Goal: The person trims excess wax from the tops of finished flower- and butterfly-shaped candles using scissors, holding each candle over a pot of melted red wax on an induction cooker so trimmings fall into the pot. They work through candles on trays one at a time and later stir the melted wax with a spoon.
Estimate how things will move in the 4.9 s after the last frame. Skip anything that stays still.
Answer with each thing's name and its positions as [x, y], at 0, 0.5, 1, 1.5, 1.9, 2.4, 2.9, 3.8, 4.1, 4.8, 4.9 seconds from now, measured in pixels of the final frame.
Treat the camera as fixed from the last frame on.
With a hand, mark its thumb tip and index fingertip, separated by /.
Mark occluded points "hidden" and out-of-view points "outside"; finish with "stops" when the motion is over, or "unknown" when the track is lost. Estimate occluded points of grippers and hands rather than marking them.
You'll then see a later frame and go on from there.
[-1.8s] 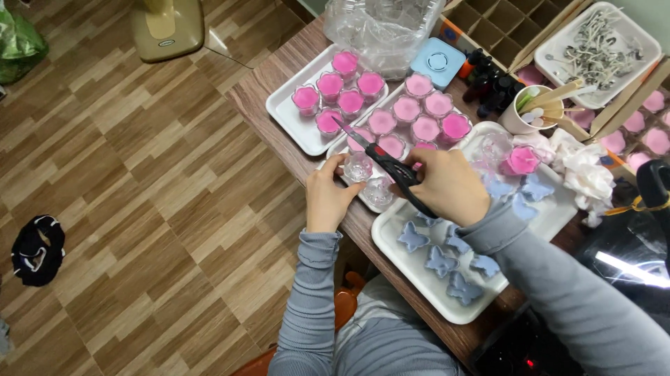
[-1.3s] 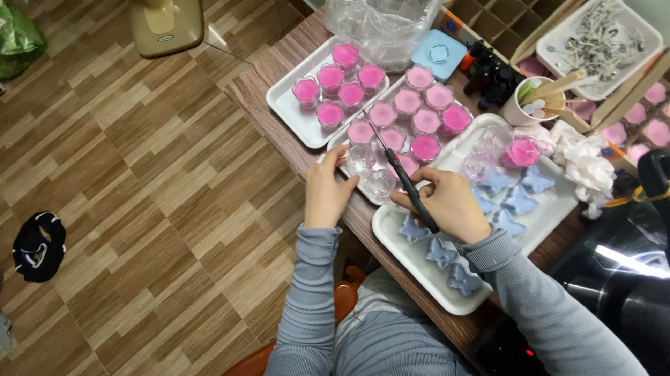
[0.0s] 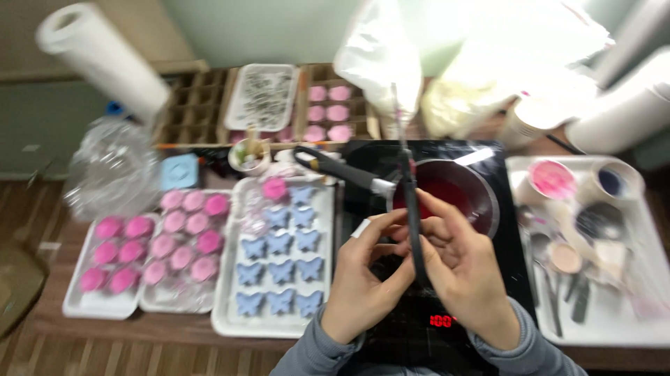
black scissors with red pivot: [408, 180] [425, 182] [454, 188] [457, 216] [450, 221] [460, 223] [432, 216] [393, 210] stops
long metal spoon: [531, 251] [531, 251] [531, 251] [531, 251] [522, 228] [553, 222] [560, 199] [462, 219] [475, 211] [481, 205] [469, 215]
left hand: [420, 256]/[409, 211] [440, 254]/[430, 203] [442, 253]/[431, 205] [429, 257]/[423, 210] [417, 262]/[413, 213] [425, 265]/[423, 212] [399, 259]/[394, 214] [347, 238]/[362, 192] [347, 241]/[360, 195] [359, 253]/[365, 197] [359, 247]/[367, 197]
right hand: [414, 240]/[416, 194] [439, 239]/[433, 214] [446, 250]/[446, 231] [536, 235]/[539, 234] [515, 242]/[526, 245] [541, 230]/[544, 232] [558, 232]/[564, 207] [488, 245]/[483, 231] [496, 232]/[490, 219] [503, 232]/[499, 218] [493, 237]/[489, 224]

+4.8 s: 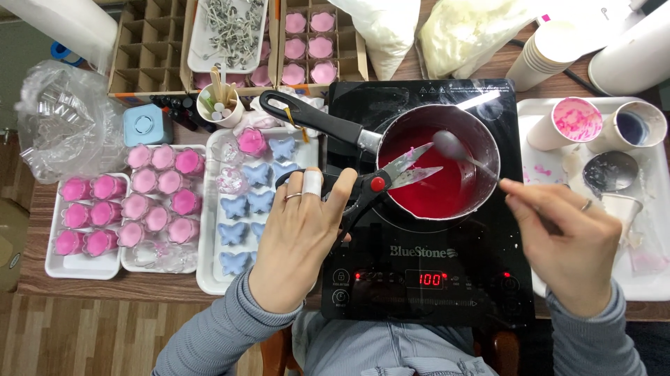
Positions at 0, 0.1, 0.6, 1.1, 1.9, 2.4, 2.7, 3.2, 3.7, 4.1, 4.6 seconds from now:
black scissors with red pivot: [377, 184] [380, 182] [384, 186] [379, 181] [375, 169] [373, 171] [375, 171] [371, 168] [379, 168] [382, 170] [411, 200]
long metal spoon: [490, 173] [474, 186] [473, 187] [493, 178] [525, 182] [497, 175] [476, 185] [493, 179] [521, 174] [544, 168] [478, 188]
left hand: [344, 226]/[348, 165] [344, 219]/[351, 164] [344, 222]/[359, 167] [346, 222]/[355, 164] [369, 234]/[330, 156] [352, 227]/[338, 162] [353, 226]/[341, 162] [351, 223]/[334, 159] [371, 229]/[335, 159] [317, 206]/[379, 192] [339, 201]/[408, 223]
right hand: [511, 199]/[508, 183] [499, 205]/[496, 191] [495, 208]/[491, 195] [515, 201]/[510, 184] [550, 204]/[551, 189] [517, 197]/[515, 181] [502, 206]/[497, 191] [511, 204]/[508, 188] [537, 192]/[537, 181] [555, 192]/[560, 178] [503, 202]/[499, 190]

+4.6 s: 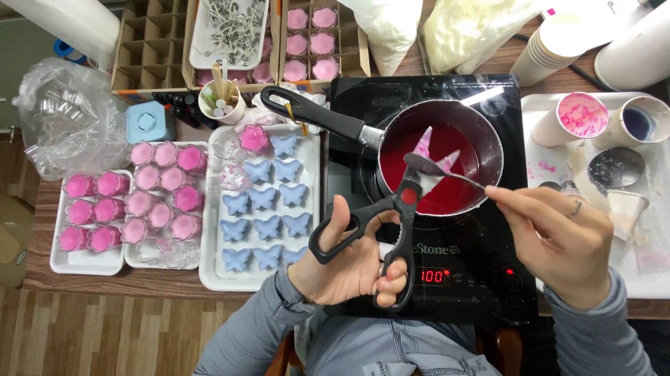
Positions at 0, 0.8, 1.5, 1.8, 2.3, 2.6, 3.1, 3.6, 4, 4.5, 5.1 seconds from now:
black scissors with red pivot: [408, 196] [405, 202] [393, 194] [389, 194] [390, 197] [387, 198] [360, 196] [353, 216] [342, 220] [346, 226] [350, 222]
long metal spoon: [473, 184] [492, 161] [489, 182] [497, 166] [496, 170] [492, 169] [500, 171] [455, 164] [480, 191] [456, 146] [496, 146]
left hand: [335, 197]/[405, 219] [329, 200]/[400, 222] [320, 197]/[389, 215] [317, 199]/[387, 215] [319, 203]/[388, 217] [317, 204]/[387, 216] [288, 226]/[365, 211] [287, 271]/[353, 222] [285, 281]/[342, 222] [307, 299]/[338, 231] [335, 301]/[333, 224]
right hand: [501, 197]/[497, 185] [514, 179]/[513, 168] [519, 202]/[516, 190] [518, 186]/[514, 173] [518, 191]/[514, 178] [514, 194]/[509, 182] [516, 181]/[508, 165] [469, 174]/[463, 163] [498, 187]/[499, 182] [469, 154]/[464, 143] [501, 145]/[502, 136]

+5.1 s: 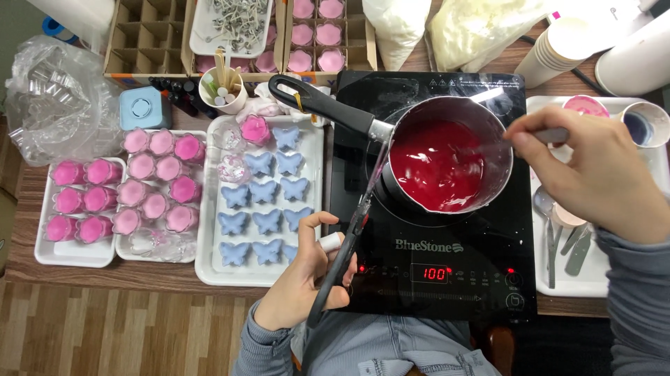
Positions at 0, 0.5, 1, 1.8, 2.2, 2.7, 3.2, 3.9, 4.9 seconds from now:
black scissors with red pivot: [358, 217] [379, 210] [397, 193] [414, 199] [409, 200] [415, 205] [413, 205] [413, 210] [374, 204]
long metal spoon: [505, 144] [476, 178] [546, 171] [503, 184] [546, 170] [543, 170] [542, 166] [550, 155] [498, 187]
left hand: [347, 298]/[338, 219] [325, 247]/[373, 208] [332, 210]/[397, 209] [381, 228]/[395, 213] [376, 228]/[392, 213] [392, 241]/[395, 218] [382, 233]/[395, 218] [396, 253]/[391, 219] [342, 254]/[361, 214]
right hand: [511, 143]/[511, 135] [495, 186]/[481, 179] [595, 181]/[581, 180] [519, 191]/[517, 194] [601, 178]/[584, 181] [607, 166]/[588, 177] [603, 163]/[588, 173] [617, 152]/[596, 161] [516, 197]/[511, 192]

